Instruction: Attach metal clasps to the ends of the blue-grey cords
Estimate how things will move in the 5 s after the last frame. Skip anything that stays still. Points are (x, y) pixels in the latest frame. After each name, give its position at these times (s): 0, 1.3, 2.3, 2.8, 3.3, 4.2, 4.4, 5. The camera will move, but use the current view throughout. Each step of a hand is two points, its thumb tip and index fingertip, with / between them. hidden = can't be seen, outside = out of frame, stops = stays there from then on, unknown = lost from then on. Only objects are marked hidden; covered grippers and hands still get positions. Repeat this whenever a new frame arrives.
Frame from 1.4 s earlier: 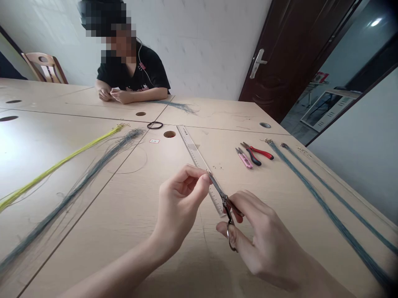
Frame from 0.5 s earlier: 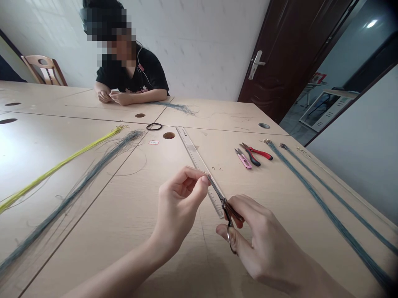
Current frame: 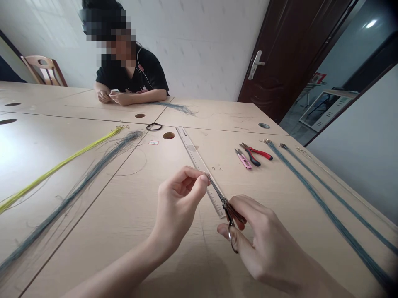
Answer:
small metal scissors: (226, 206) (228, 205) (227, 206) (227, 205) (228, 204) (250, 193) (253, 187) (247, 189)
thin blue-grey cord with metal clasp: (206, 175) (208, 176) (208, 176) (208, 176) (208, 174) (216, 180) (227, 191) (233, 200)
left hand: (206, 176)/(208, 186) (207, 176)/(209, 187) (207, 176)/(209, 189) (207, 177)/(209, 190) (207, 176)/(209, 188) (215, 180)/(217, 194) (227, 191)/(226, 205) (229, 200)/(231, 212)
right hand: (228, 226)/(239, 232) (230, 223)/(241, 230) (230, 225)/(242, 232) (230, 225)/(244, 233) (228, 225)/(243, 231) (237, 206)/(237, 205) (238, 197)/(236, 195) (234, 199)/(237, 208)

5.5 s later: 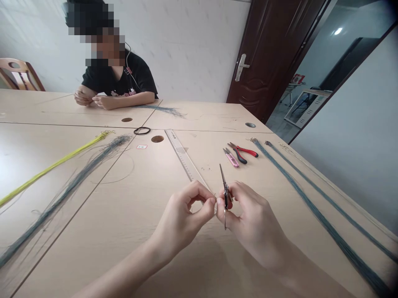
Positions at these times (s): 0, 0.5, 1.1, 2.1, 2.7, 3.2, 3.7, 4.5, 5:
small metal scissors: (226, 195) (219, 204) (214, 205) (215, 207) (216, 207) (216, 207) (215, 207) (213, 212) (227, 196)
thin blue-grey cord with metal clasp: (216, 199) (200, 182) (195, 179) stops
left hand: (210, 198)/(212, 207) (196, 183)/(198, 195) (195, 181)/(196, 194) (192, 179)/(193, 191) (194, 179)/(194, 192) (194, 180)/(194, 194) (195, 179)/(195, 193) (194, 179)/(195, 192) (192, 176)/(193, 190)
right hand: (225, 196)/(228, 204) (213, 222)/(228, 224) (207, 226)/(228, 226) (206, 226)/(230, 228) (205, 224)/(229, 229) (204, 223)/(229, 228) (205, 224)/(230, 228) (210, 231)/(220, 244) (231, 209)/(225, 232)

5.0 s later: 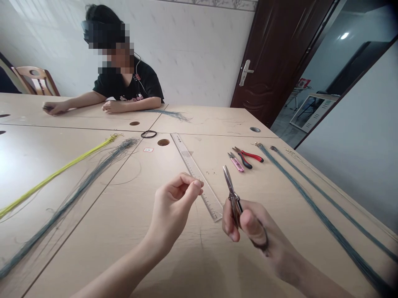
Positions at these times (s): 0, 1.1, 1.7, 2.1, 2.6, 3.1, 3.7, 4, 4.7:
small metal scissors: (234, 201) (223, 217) (224, 217) (223, 216) (226, 213) (223, 216) (241, 188) (243, 191) (247, 197)
left hand: (199, 180)/(200, 193) (202, 186)/(202, 197) (202, 186)/(200, 197) (199, 183)/(197, 195) (201, 181)/(202, 193) (203, 185)/(203, 196) (203, 182)/(203, 195) (203, 183)/(203, 195) (207, 185)/(206, 197)
right hand: (239, 214)/(232, 237) (206, 240)/(235, 241) (207, 239)/(234, 244) (210, 234)/(232, 241) (209, 238)/(232, 240) (205, 239)/(232, 238) (231, 198)/(244, 206) (251, 200)/(246, 196) (231, 174)/(230, 169)

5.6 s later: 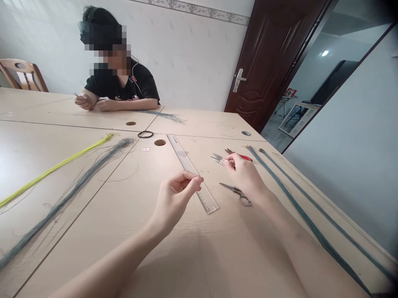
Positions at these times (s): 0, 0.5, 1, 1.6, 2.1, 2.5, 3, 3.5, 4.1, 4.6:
pink thread snips: (224, 162) (219, 176) (221, 179) stops
thin blue-grey cord with metal clasp: (201, 177) (206, 182) (209, 186) stops
left hand: (201, 177)/(201, 187) (206, 182)/(206, 192) (209, 186)/(211, 196) stops
right hand: (225, 163)/(224, 164) (225, 184)/(218, 196) (221, 193)/(214, 203) (218, 200)/(223, 216) (217, 202)/(222, 216) (217, 204)/(223, 217) (218, 201)/(228, 218) (217, 200)/(225, 217) stops

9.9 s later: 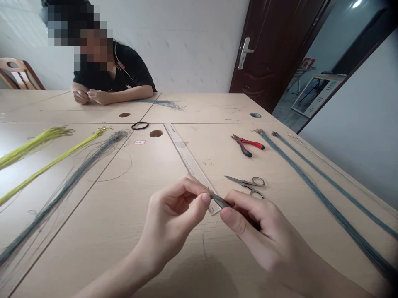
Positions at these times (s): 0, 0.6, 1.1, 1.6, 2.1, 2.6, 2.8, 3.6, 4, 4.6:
pink thread snips: (225, 204) (232, 198) (225, 204) (224, 205) (226, 205) (235, 196) (236, 200) (227, 201) (225, 203) (225, 204)
thin blue-grey cord with metal clasp: (210, 193) (210, 192) (210, 193) (209, 193) (210, 193) (210, 196) (221, 211) (205, 185) (209, 191) (211, 192)
left hand: (209, 193)/(211, 208) (208, 192)/(210, 209) (210, 193)/(210, 208) (210, 193)/(210, 207) (209, 192)/(209, 208) (210, 199)/(214, 215) (213, 209)/(219, 221) (205, 186)/(210, 196) (209, 191)/(213, 202) (210, 192)/(215, 205)
right hand: (219, 208)/(241, 232) (227, 202)/(245, 229) (219, 207)/(240, 233) (219, 206)/(239, 231) (219, 209)/(241, 232) (222, 199)/(248, 219) (221, 201)/(240, 217) (224, 202)/(237, 228) (221, 205)/(227, 227) (220, 207)/(224, 227)

